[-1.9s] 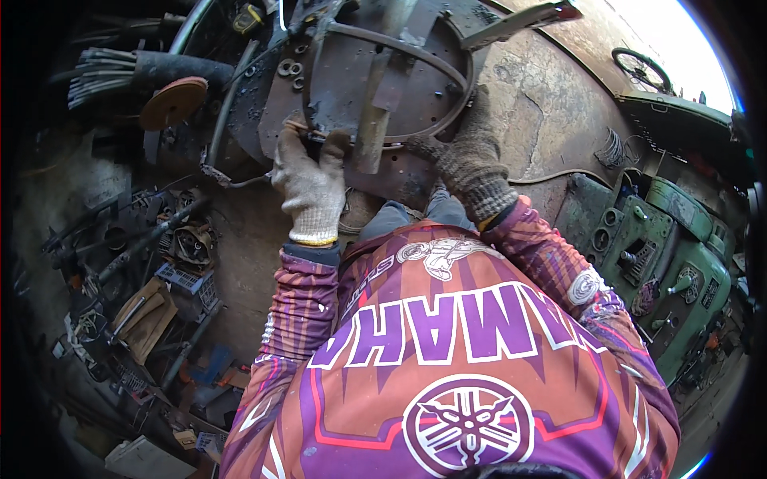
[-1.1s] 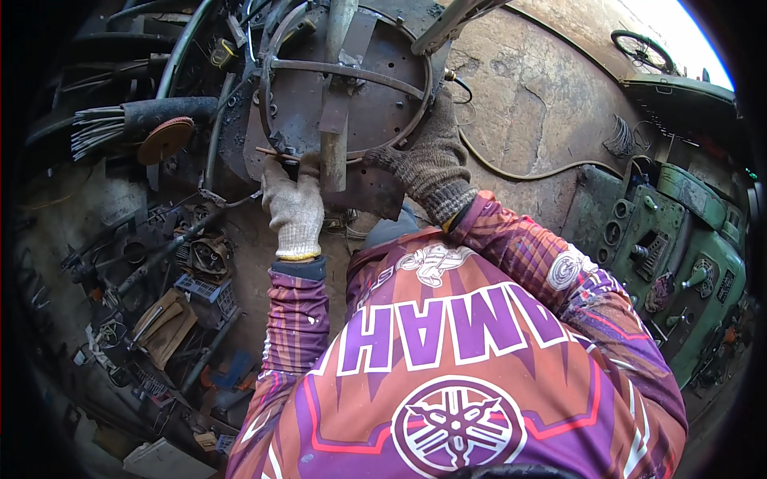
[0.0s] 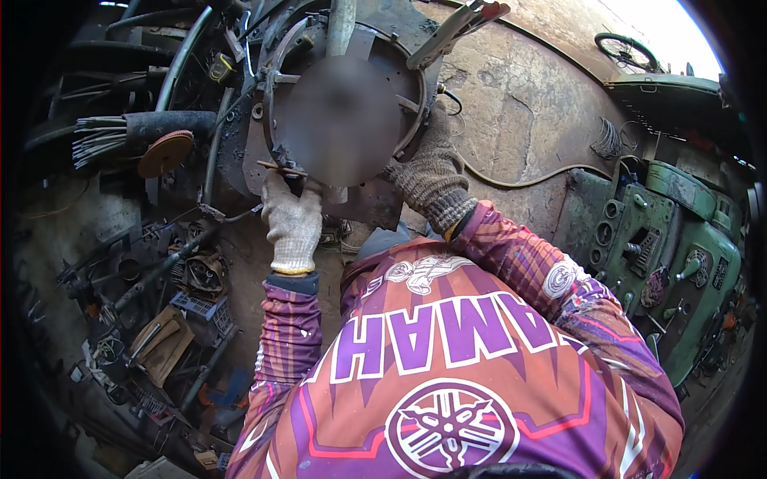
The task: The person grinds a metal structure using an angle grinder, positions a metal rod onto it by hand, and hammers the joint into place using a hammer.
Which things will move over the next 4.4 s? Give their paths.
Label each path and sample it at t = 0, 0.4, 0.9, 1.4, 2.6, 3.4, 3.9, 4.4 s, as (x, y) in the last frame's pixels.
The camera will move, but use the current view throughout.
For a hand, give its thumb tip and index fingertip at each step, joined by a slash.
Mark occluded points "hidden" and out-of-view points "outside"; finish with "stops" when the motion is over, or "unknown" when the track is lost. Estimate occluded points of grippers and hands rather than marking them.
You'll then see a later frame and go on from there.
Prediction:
metal ball-peen hammer: hidden hidden hidden outside outside (435, 226) (395, 217) (393, 228)
left hand: (318, 173)/(279, 173) (323, 174)/(279, 174) (324, 176)/(285, 173) (324, 179)/(283, 175) (297, 228)/(272, 207) (314, 159)/(280, 163) (312, 162)/(278, 161) (321, 162)/(280, 162)
right hand: (373, 170)/(427, 106) (371, 174)/(421, 106) (371, 167)/(421, 101) (470, 131)/(471, 107) (432, 4)/(432, 12) (448, 218)/(432, 200) (429, 214)/(423, 197) (445, 211)/(439, 183)

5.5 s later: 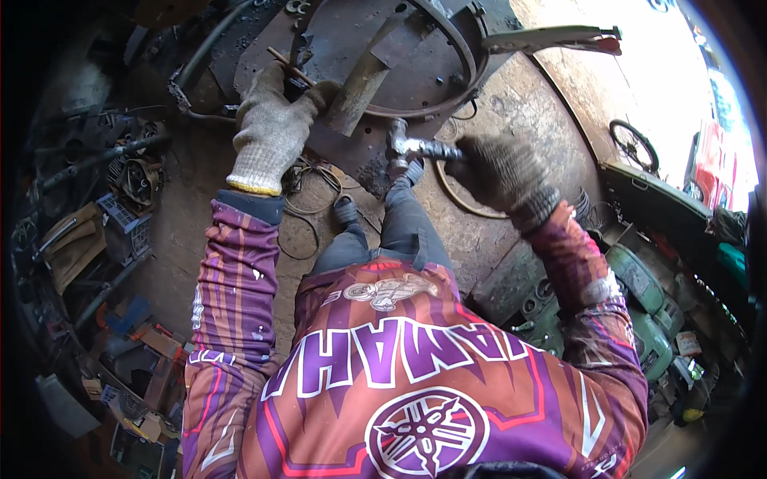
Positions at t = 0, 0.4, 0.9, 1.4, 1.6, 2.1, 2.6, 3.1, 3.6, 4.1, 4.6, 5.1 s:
metal ball-peen hammer: (419, 147) (411, 188) (431, 208) (421, 159) (426, 150) (444, 120) (443, 130) (424, 126) (456, 149) (502, 152) (389, 171) (403, 188)
small screw clamp with T-handle: (295, 71) (292, 71) (294, 72) (292, 73) (294, 71) (295, 70) (297, 69) (292, 71) (284, 73) (272, 68) (289, 74) (337, 83)
left hand: (331, 91)/(288, 77) (327, 90)/(284, 76) (329, 88)/(287, 76) (332, 89)/(294, 75) (335, 87)/(295, 71) (334, 84)/(293, 71) (339, 83)/(296, 75) (329, 84)/(288, 70) (317, 84)/(278, 68) (287, 70)/(265, 68) (294, 65)/(296, 63) (338, 66)/(335, 72)
right hand: (446, 175)/(464, 154) (442, 200)/(451, 173) (437, 198)/(455, 172) (441, 197)/(443, 178) (443, 185)/(436, 189) (449, 167)/(426, 179) (452, 175)/(424, 180) (427, 175)/(414, 188) (451, 193)/(427, 193) (503, 186)/(479, 185) (419, 216)/(411, 196) (411, 233)/(416, 219)

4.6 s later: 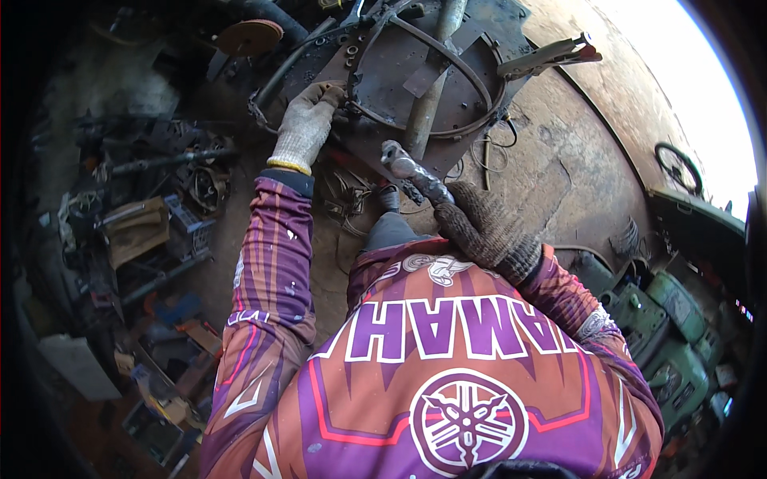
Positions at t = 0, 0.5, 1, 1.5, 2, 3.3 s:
metal ball-peen hammer: (415, 175) (429, 191) (431, 178) (432, 191) (432, 181) (388, 160)
small screw clamp with T-handle: (338, 98) (376, 106) (385, 115) (382, 113) (382, 114) (371, 104)
left hand: (342, 91)/(344, 89) (376, 91)/(375, 97) (385, 95)/(385, 101) (381, 94)/(383, 99) (382, 98)/(383, 99) (370, 88)/(369, 87)
right hand: (437, 211)/(436, 198) (434, 229)/(442, 220) (428, 221)/(431, 218) (431, 229)/(425, 229) (411, 228)/(415, 223) (375, 203)/(377, 201)

